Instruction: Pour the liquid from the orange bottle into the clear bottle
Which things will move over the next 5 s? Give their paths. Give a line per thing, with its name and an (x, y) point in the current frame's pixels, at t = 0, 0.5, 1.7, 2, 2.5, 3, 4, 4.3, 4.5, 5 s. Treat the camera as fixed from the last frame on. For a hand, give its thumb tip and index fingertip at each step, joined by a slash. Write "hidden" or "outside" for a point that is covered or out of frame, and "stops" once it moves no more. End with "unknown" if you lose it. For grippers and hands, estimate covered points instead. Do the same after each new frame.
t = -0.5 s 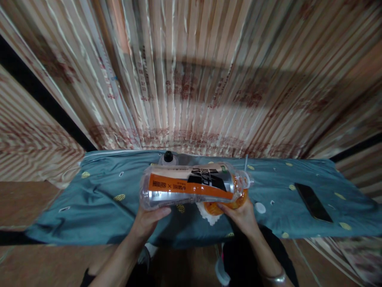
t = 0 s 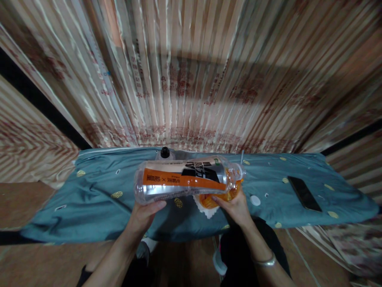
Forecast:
clear plastic bottle with orange and black label: (185, 178) (183, 177) (181, 174) (181, 174) (181, 174) (180, 173) stops
left hand: (166, 199)/(162, 178) (166, 196)/(161, 176) (164, 193)/(160, 173) (163, 191)/(159, 172) (163, 191)/(160, 170) (163, 190)/(158, 170) (161, 192)/(155, 169) (161, 194)/(155, 169) (161, 193)/(155, 174) (161, 192)/(155, 168)
right hand: (212, 195)/(221, 185) (210, 196)/(218, 182) (230, 179)/(228, 168) (229, 179)/(228, 168) (227, 180)/(228, 168) (222, 182)/(227, 166) (209, 191)/(226, 169) (209, 191)/(228, 168) (209, 190)/(225, 171) (209, 191)/(224, 172)

